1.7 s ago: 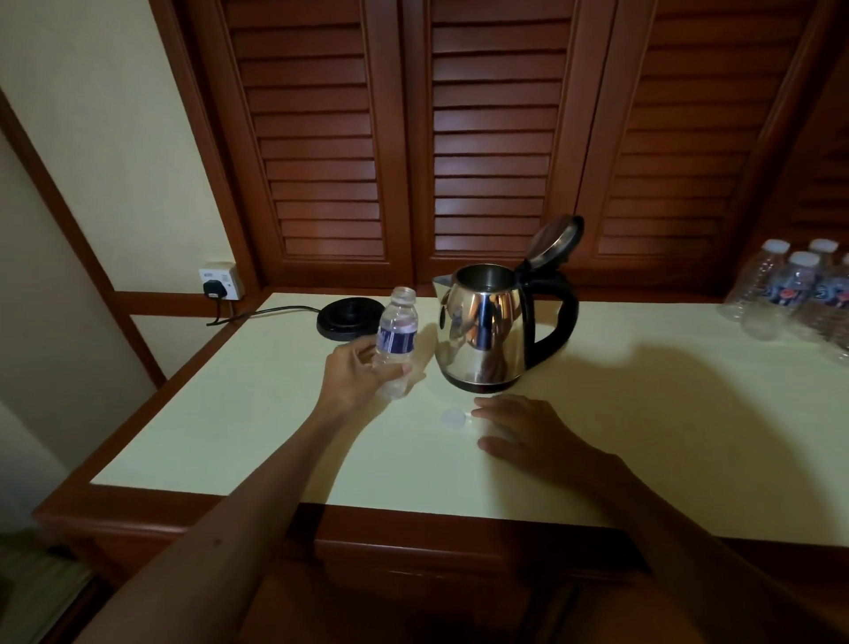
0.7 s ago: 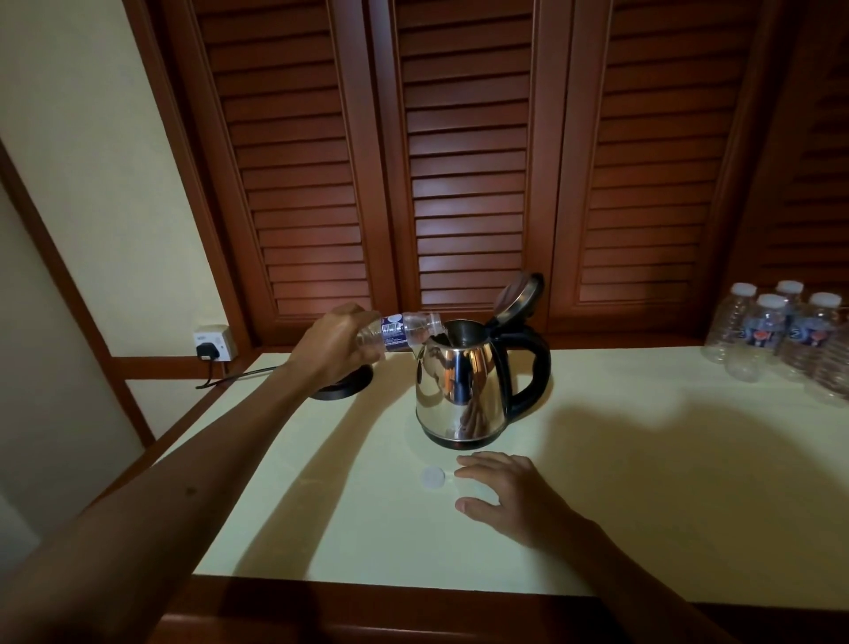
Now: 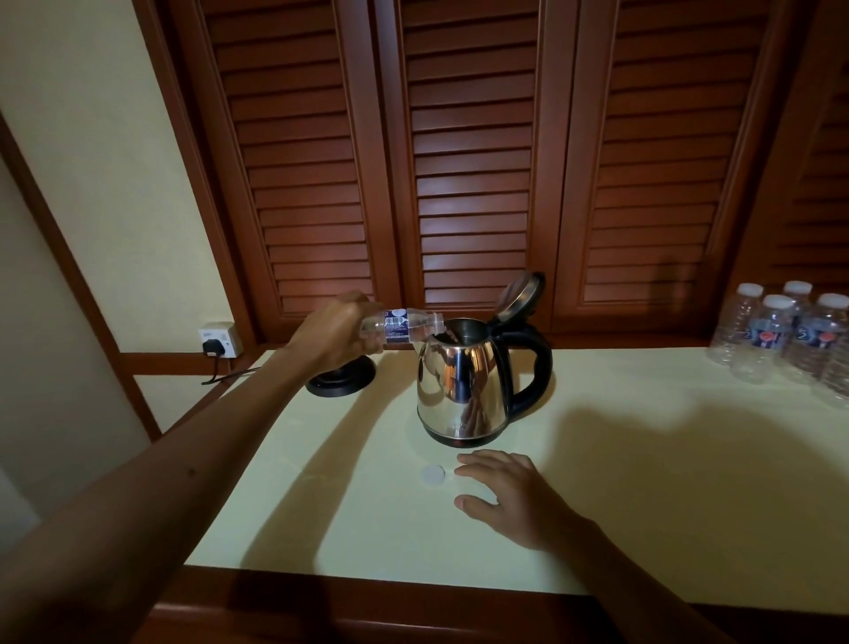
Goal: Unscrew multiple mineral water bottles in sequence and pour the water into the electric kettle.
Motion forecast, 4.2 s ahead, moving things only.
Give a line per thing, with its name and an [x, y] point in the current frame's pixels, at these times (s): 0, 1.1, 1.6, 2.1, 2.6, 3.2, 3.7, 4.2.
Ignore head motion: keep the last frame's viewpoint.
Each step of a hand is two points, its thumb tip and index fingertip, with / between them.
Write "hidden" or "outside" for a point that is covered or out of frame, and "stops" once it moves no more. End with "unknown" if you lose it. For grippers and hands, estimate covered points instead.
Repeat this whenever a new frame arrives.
clear water bottle with dark blue label: [391, 327] [395, 320] [400, 313] [410, 306] [415, 304] [389, 403] [386, 419] [383, 421]
white bottle cap: [432, 474] [432, 474] [432, 474] [432, 474] [432, 474] [434, 471] [384, 366] [375, 374]
left hand: [380, 347]/[383, 309] [381, 337]/[387, 301] [384, 321]/[399, 289] [397, 304]/[418, 270] [399, 299]/[425, 269] [399, 433]/[391, 409] [391, 459]/[389, 433] [393, 451]/[387, 431]
right hand: [458, 500]/[454, 466] [459, 499]/[453, 466] [458, 499]/[452, 466] [457, 501]/[452, 465] [455, 496]/[453, 464] [420, 480]/[437, 478] [379, 374]/[370, 351] [358, 383]/[382, 383]

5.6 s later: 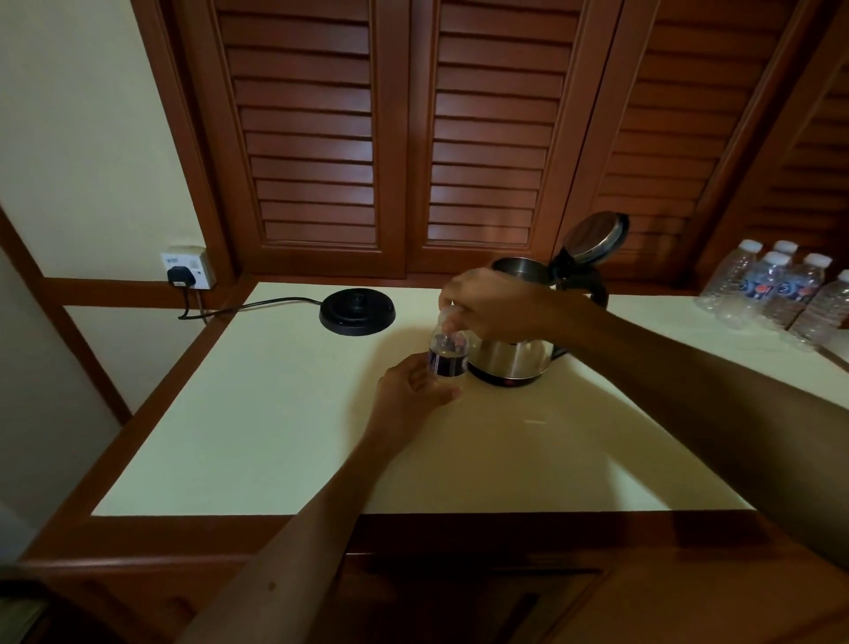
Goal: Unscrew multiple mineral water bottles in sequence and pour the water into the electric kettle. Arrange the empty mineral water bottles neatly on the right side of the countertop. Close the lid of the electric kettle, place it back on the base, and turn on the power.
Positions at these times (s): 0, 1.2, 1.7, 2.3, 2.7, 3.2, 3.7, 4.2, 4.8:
clear water bottle with dark blue label: [447, 359] [755, 356] [787, 314] [780, 312] stops
white bottle cap: [451, 311] [780, 317] [812, 279] stops
steel electric kettle with black hinged lid: [512, 340] [512, 340] [512, 340] [512, 340] [512, 340] [517, 324] [510, 324] [509, 326] [499, 322]
left hand: [460, 395]/[446, 361] [676, 399]/[654, 379] [683, 361]/[661, 343] [685, 361]/[662, 350] [681, 364]/[670, 367] [497, 341]/[510, 344] [508, 310]/[489, 277] [520, 340]/[475, 278] [517, 344]/[489, 277]
right hand: [441, 326]/[445, 319] [739, 370]/[764, 336] [775, 336]/[787, 327] [780, 350]/[796, 345] [712, 354]/[710, 341] [582, 272]/[580, 251] [591, 286]/[585, 271] [593, 307]/[597, 265] [580, 305]/[586, 261]

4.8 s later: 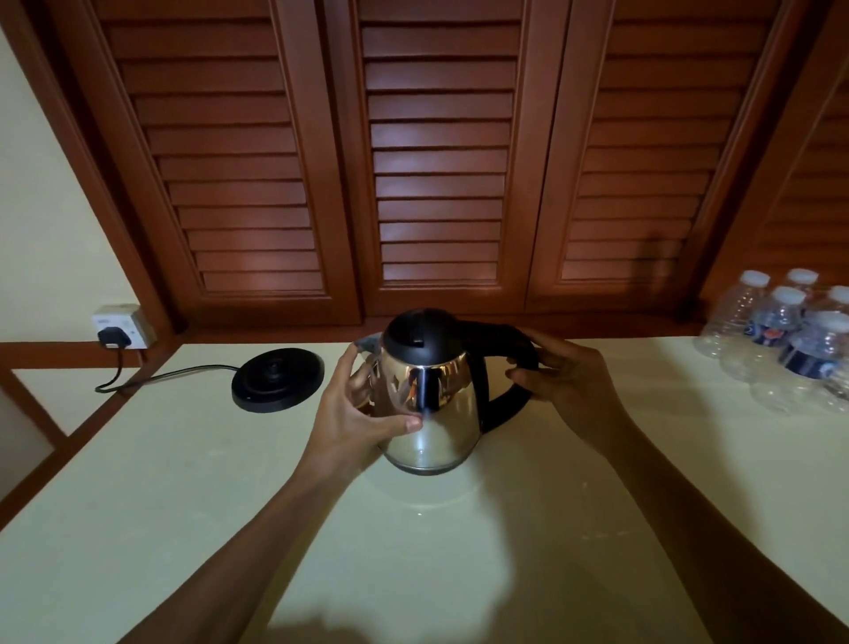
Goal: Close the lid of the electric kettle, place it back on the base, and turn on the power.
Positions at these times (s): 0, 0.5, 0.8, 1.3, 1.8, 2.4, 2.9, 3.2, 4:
steel electric kettle with black hinged lid: [427, 396] [325, 343] [266, 318] [257, 322] [257, 326] [262, 335] [266, 336] [266, 335] [273, 333]
left hand: [423, 442]/[393, 351] [314, 375]/[276, 291] [244, 337]/[217, 267] [230, 336]/[215, 284] [229, 334]/[213, 287] [235, 341]/[219, 295] [237, 340]/[216, 291] [238, 338]/[218, 293] [240, 345]/[219, 297]
right hand: [513, 381]/[515, 326] [407, 322]/[403, 270] [338, 293]/[340, 251] [314, 301]/[307, 260] [311, 301]/[298, 261] [316, 314]/[305, 264] [323, 312]/[311, 270] [325, 310]/[313, 270] [332, 323]/[337, 263]

